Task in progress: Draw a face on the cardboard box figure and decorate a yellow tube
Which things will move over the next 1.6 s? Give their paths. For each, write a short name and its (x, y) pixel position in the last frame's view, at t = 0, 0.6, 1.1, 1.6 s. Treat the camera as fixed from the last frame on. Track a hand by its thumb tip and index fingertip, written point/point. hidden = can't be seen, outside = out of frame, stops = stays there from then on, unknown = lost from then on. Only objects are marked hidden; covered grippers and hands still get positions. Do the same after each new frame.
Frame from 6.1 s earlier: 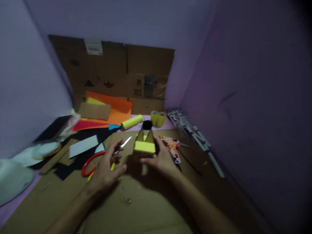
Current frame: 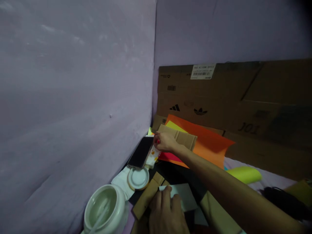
white tissue: (156, 142) (158, 137) (189, 148) outside
plastic tissue packet: (153, 155) (153, 155) (162, 157) (173, 160)
left hand: (169, 208)/(178, 198) (168, 205)/(174, 190) (173, 195)/(175, 183) (190, 171)/(180, 161)
right hand: (153, 145)/(153, 141) (156, 125)/(157, 123) unknown

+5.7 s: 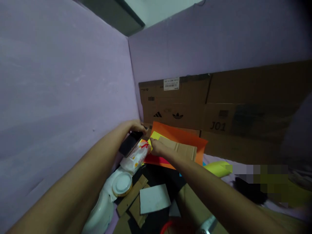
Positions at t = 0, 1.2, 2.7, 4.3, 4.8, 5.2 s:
black smartphone: (130, 143) hidden (139, 182) stops
left hand: (146, 132)/(144, 130) (181, 158)/(170, 141) unknown

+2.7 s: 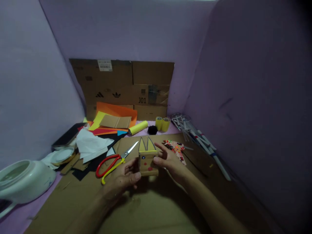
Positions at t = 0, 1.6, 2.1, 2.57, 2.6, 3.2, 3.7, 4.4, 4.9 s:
cardboard box figure with yellow ears: (148, 161) (144, 161) (141, 164) (141, 164) (141, 164) (141, 164) (142, 164) (146, 164) (146, 163)
white marker with blue band: (221, 167) (227, 177) (164, 218) (172, 231) (174, 229) (206, 184) (167, 156) (176, 155) (181, 167)
white marker cap: hidden hidden (154, 212) (152, 205) (152, 205) (149, 198) stops
left hand: (142, 173)/(143, 158) (141, 172)/(136, 155) (152, 216)/(156, 208) unknown
right hand: (151, 159)/(151, 143) (214, 165)/(214, 165) unknown

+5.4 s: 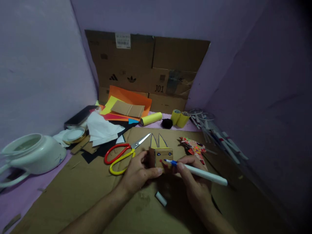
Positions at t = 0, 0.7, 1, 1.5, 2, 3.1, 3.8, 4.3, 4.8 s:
white marker with blue band: (197, 172) (194, 174) (194, 174) (194, 175) (193, 176) (194, 175) (206, 174) (203, 174) (207, 172)
right hand: (177, 162)/(177, 168) (174, 164)/(173, 167) (174, 165)/(173, 167) (173, 166)/(172, 168) (172, 166)/(172, 168) (174, 165)/(174, 168) (185, 162)/(184, 167) (182, 162)/(181, 167) (186, 161)/(186, 166)

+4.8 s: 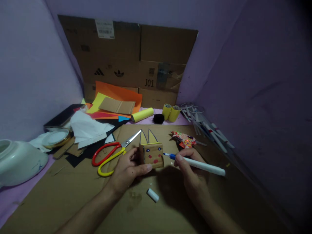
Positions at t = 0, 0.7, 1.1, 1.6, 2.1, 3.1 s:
white marker with blue band: (196, 164) (193, 165) (193, 165) (195, 165) (192, 165) (208, 162)
left hand: (153, 165)/(148, 149) (154, 165)/(148, 149) (154, 165)/(148, 149) (154, 164)/(149, 149) (154, 164)/(148, 149) (146, 163)/(138, 144)
right hand: (176, 155)/(176, 160) (173, 156)/(173, 161) (174, 156)/(174, 162) (175, 156)/(175, 161) (172, 156)/(172, 161) (188, 149)/(187, 153)

